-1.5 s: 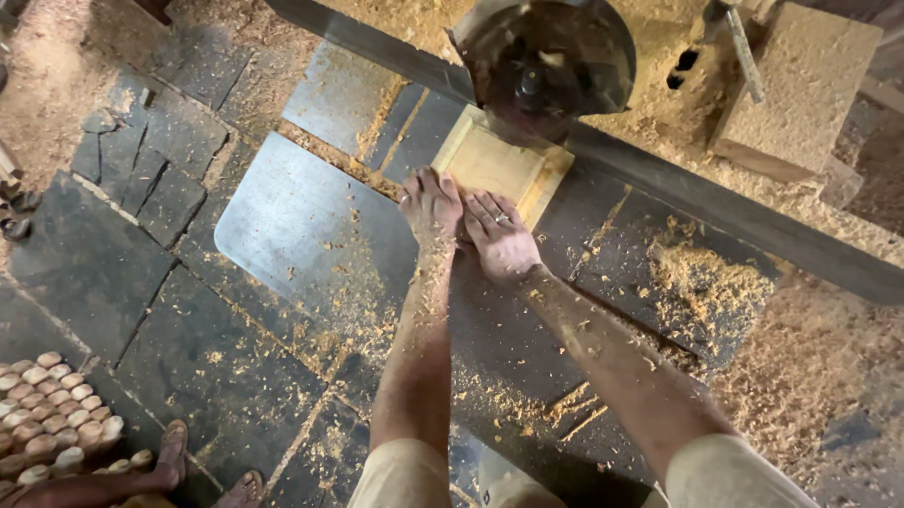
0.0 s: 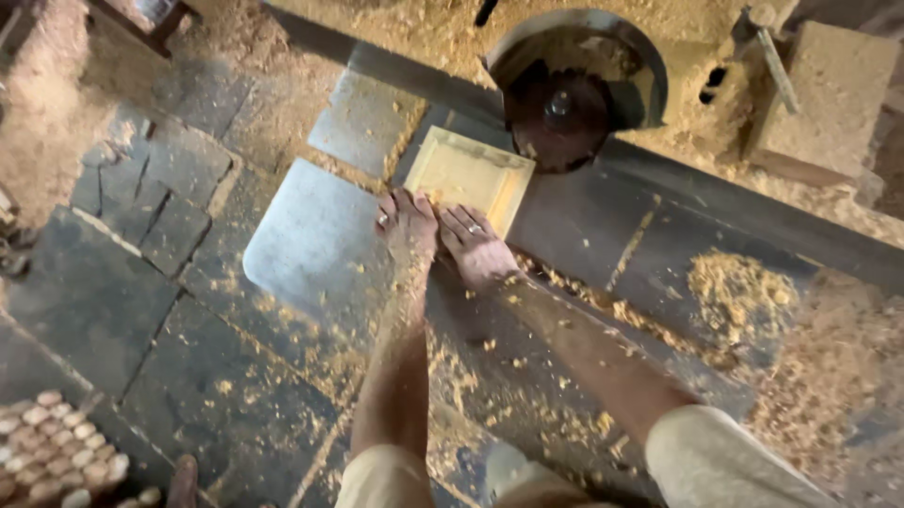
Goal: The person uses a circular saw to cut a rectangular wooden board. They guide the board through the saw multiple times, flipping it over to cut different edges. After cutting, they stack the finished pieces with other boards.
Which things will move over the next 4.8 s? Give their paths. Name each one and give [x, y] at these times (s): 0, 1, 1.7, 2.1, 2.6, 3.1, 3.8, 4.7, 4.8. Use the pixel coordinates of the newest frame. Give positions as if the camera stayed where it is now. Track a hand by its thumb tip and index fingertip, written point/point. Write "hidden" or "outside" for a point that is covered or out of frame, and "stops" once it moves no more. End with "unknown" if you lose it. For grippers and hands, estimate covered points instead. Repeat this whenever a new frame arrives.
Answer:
yellowish square wooden panel: [468, 188] outside outside outside outside outside outside outside outside
left hand: [421, 196]/[403, 194] outside outside outside outside outside outside outside outside
right hand: [450, 256]/[443, 223] outside/[681, 497] outside outside outside outside outside outside outside

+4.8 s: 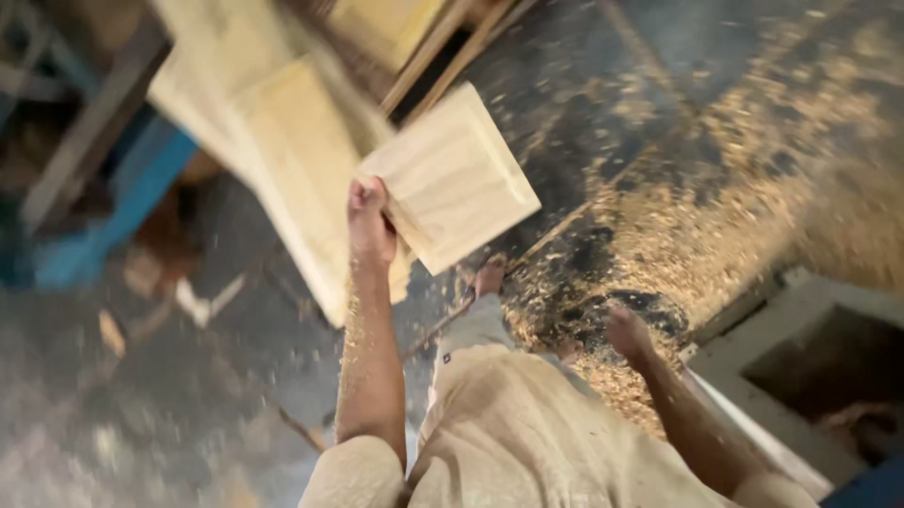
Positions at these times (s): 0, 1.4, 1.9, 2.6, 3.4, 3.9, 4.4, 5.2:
pale square wooden panel: [449, 176] outside outside outside outside outside outside outside
left hand: [372, 181]/[373, 192] [895, 402]/outside outside outside outside outside outside outside
right hand: [616, 303]/[608, 306] outside outside outside outside outside outside outside

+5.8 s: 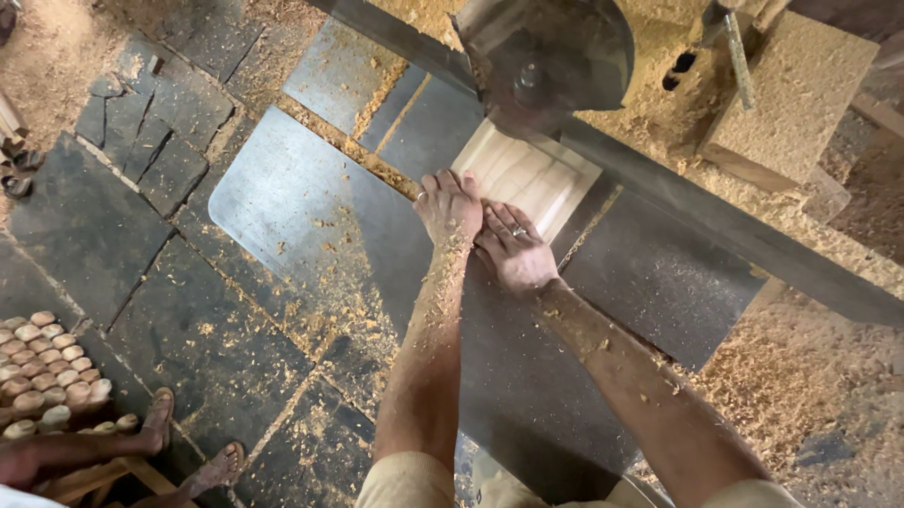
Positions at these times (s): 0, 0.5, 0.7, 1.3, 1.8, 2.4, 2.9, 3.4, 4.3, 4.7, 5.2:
pale square wooden panel: [523, 182] [516, 177] [515, 175] [509, 169] [505, 167] [500, 163] [490, 159] [477, 150] [443, 131] [444, 208] [555, 340]
left hand: [469, 175]/[449, 179] [464, 170]/[443, 175] [462, 169]/[441, 175] [456, 165]/[436, 171] [453, 164]/[433, 169] [445, 158]/[426, 162] [436, 153]/[418, 160] [424, 145]/[406, 152] [398, 127]/[378, 130] [406, 224]/[383, 226] [520, 337]/[505, 325]
right hand: [480, 249]/[481, 230] [474, 244]/[475, 226] [471, 243]/[471, 226] [464, 240]/[465, 220] [462, 237]/[463, 218] [454, 231]/[455, 210] [445, 227]/[445, 203] [438, 218]/[433, 197] [403, 198]/[406, 179] [439, 282]/[431, 249] [525, 420]/[527, 380]

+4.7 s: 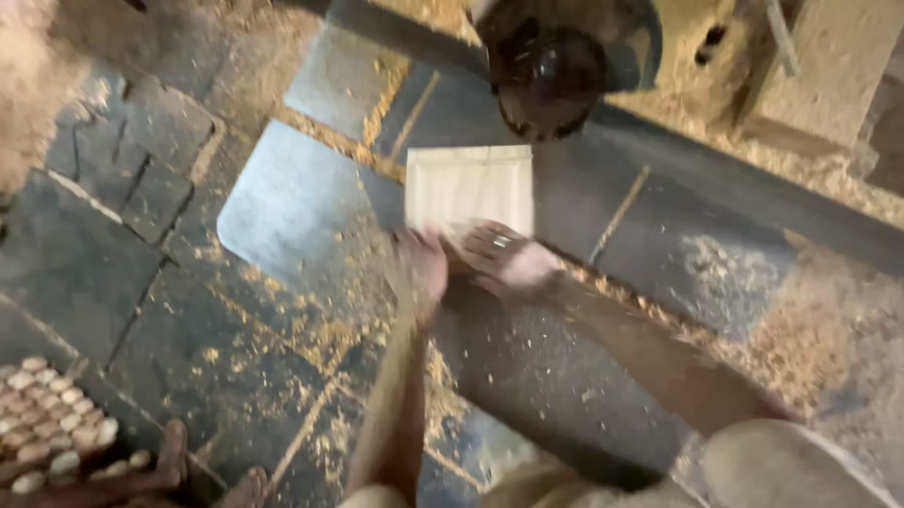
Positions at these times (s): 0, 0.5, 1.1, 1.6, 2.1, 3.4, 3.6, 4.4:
pale square wooden panel: [469, 206] [601, 327] [615, 205] [582, 187] [569, 181] [540, 165] [538, 164] [527, 157]
left hand: [431, 227]/[405, 231] [564, 328]/[547, 317] [568, 207]/[547, 188] [531, 183]/[495, 180] [514, 178]/[486, 182] [487, 167]/[465, 175] [482, 165]/[459, 169] [471, 158]/[451, 166]
right hand: [475, 282]/[463, 250] [580, 411]/[578, 371] [591, 283]/[594, 249] [551, 262]/[558, 229] [540, 254]/[547, 220] [510, 241]/[514, 213] [507, 240]/[509, 215] [494, 234]/[496, 211]

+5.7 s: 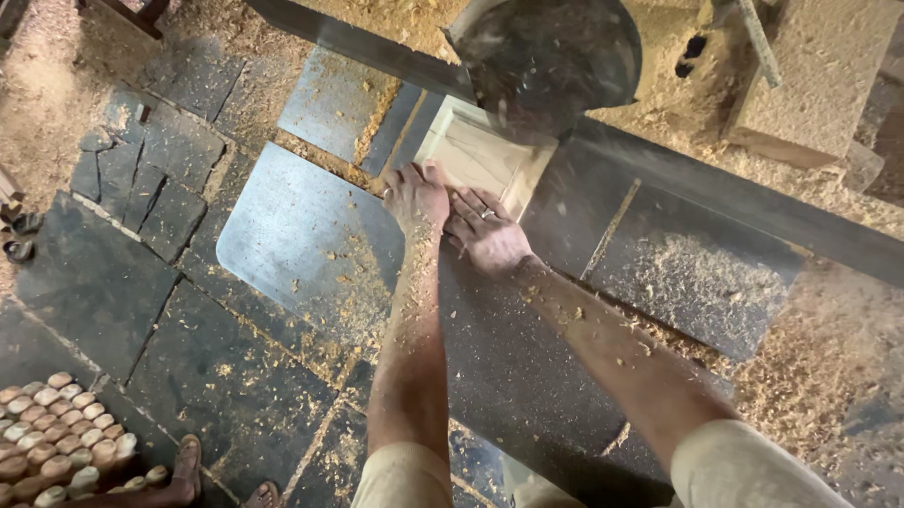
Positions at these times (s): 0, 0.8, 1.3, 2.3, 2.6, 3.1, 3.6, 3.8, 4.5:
pale square wooden panel: [483, 162] [442, 143] [487, 258] [619, 221] [596, 215] [570, 203] [560, 199] [556, 199] [545, 193]
left hand: [429, 162]/[412, 171] [393, 145]/[377, 150] [453, 280]/[417, 274] [561, 224]/[529, 212] [541, 211]/[510, 206] [516, 200]/[488, 200] [507, 193]/[481, 199] [501, 192]/[477, 199] [492, 188]/[466, 197]
right hand: [451, 239]/[451, 218] [414, 217]/[413, 193] [516, 341]/[509, 314] [608, 303]/[597, 276] [579, 285]/[575, 254] [540, 275]/[548, 252] [532, 274]/[536, 262] [527, 272]/[529, 259] [518, 268]/[518, 254]

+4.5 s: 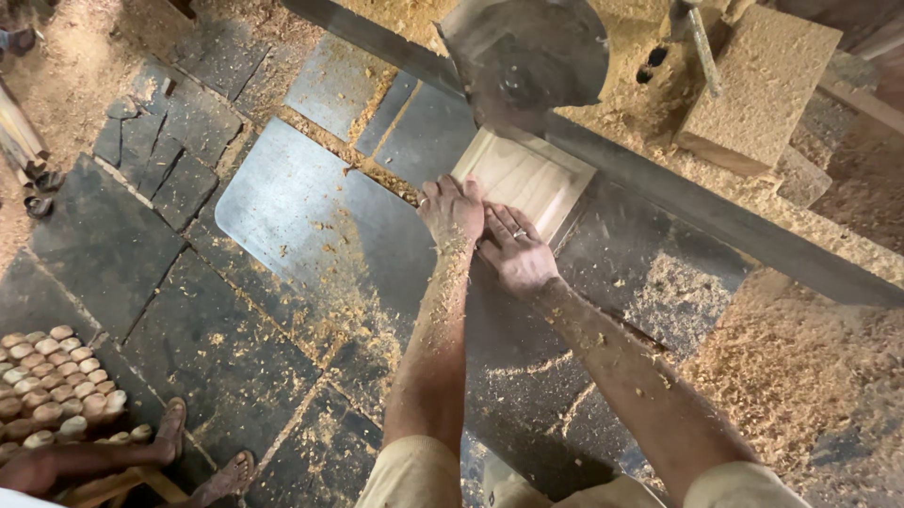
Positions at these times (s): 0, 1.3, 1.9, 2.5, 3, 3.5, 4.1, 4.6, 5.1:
pale square wooden panel: [518, 185] [508, 178] [504, 175] [499, 169] [495, 166] [490, 164] [482, 158] [470, 153] [448, 144]
left hand: [471, 177]/[448, 183] [460, 172]/[439, 177] [455, 168]/[434, 174] [449, 166]/[430, 175] [446, 165]/[428, 173] [441, 161]/[424, 169] [433, 158]/[416, 165] [422, 152]/[405, 160] [408, 141]/[392, 149]
right hand: [484, 251]/[486, 239] [472, 245]/[475, 234] [471, 240]/[473, 230] [463, 237]/[466, 230] [466, 238]/[462, 229] [454, 230]/[457, 220] [451, 232]/[447, 218] [438, 219]/[430, 206] [422, 211]/[420, 198]

